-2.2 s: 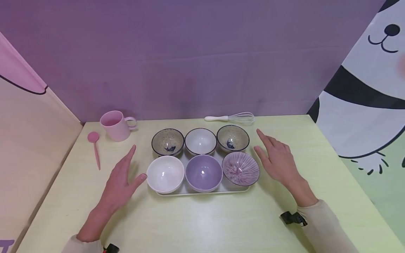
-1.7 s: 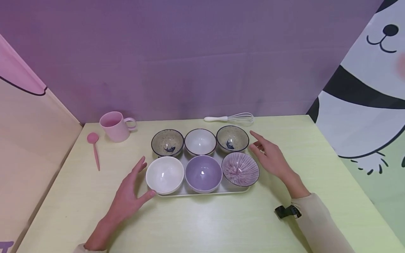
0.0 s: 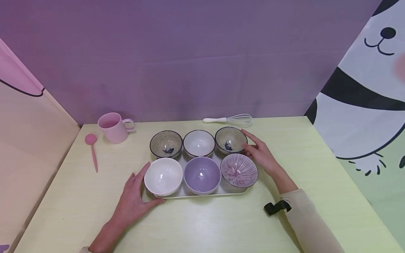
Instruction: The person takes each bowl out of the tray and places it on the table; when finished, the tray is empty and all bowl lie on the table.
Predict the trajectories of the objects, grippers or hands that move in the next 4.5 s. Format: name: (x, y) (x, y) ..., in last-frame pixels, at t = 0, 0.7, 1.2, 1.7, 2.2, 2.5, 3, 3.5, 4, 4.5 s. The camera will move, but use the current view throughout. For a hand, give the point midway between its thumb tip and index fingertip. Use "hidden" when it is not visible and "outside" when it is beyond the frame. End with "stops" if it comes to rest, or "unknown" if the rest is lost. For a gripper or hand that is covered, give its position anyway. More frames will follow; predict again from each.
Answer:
beige bowl with blue motif: (231, 141) (233, 139) (242, 134) (257, 134) (274, 134) (279, 134) (291, 135) (302, 135) (309, 135) (313, 134)
right hand: (249, 137) (251, 136) (260, 133) (276, 134) (292, 135) (298, 135) (309, 137) (319, 138) (326, 139) (330, 139)

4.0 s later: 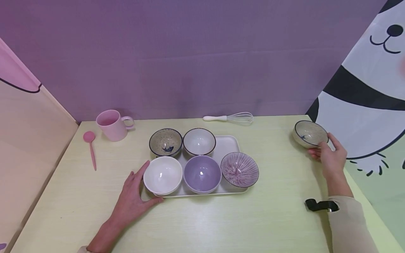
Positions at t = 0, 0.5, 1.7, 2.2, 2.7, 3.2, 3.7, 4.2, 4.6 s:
right hand: (327, 139) (332, 138) (333, 136) (332, 131) (317, 127) (301, 132) (284, 142) (266, 153) (259, 159)

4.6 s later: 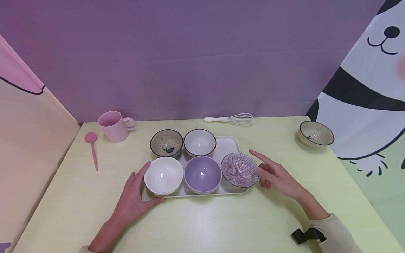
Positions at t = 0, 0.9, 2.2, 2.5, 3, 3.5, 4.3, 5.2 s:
purple striped bowl: (240, 171) (240, 171) (255, 155) (261, 152) (272, 146) (280, 144) (286, 141) (285, 136)
right hand: (259, 160) (256, 161) (273, 150) (278, 147) (289, 145) (298, 144) (304, 142) (303, 139)

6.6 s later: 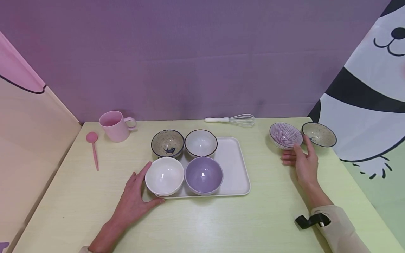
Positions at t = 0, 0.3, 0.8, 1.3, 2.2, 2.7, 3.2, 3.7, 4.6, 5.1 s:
solid purple bowl: (204, 176) (204, 176) (204, 176) (204, 176) (204, 176) (204, 176) (204, 176) (204, 176) (208, 174) (223, 169)
right hand: (305, 139) (305, 140) (297, 141) (280, 144) (248, 156) (232, 164) (224, 165) (223, 166) (229, 164) (244, 161)

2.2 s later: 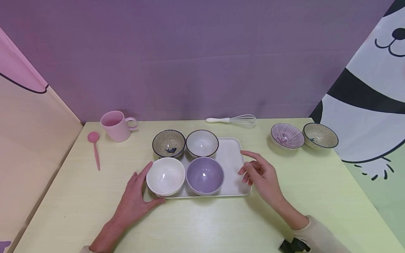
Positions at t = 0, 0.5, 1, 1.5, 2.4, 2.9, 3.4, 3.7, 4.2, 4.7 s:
solid purple bowl: (205, 176) (205, 176) (205, 176) (205, 176) (209, 174) (224, 169) (234, 166) (243, 162) (255, 156) (259, 152)
right hand: (249, 157) (233, 164) (225, 166) (224, 166) (230, 165) (245, 162) (256, 159) (264, 156) (275, 152) (279, 150)

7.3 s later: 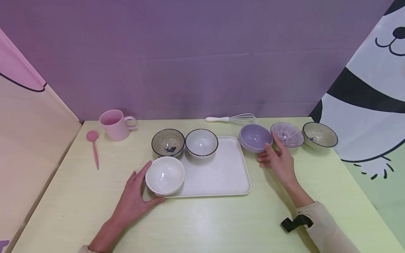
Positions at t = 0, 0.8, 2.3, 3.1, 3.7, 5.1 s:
right hand: (274, 137) (277, 140) (232, 159) (212, 165) (199, 167) (187, 167)

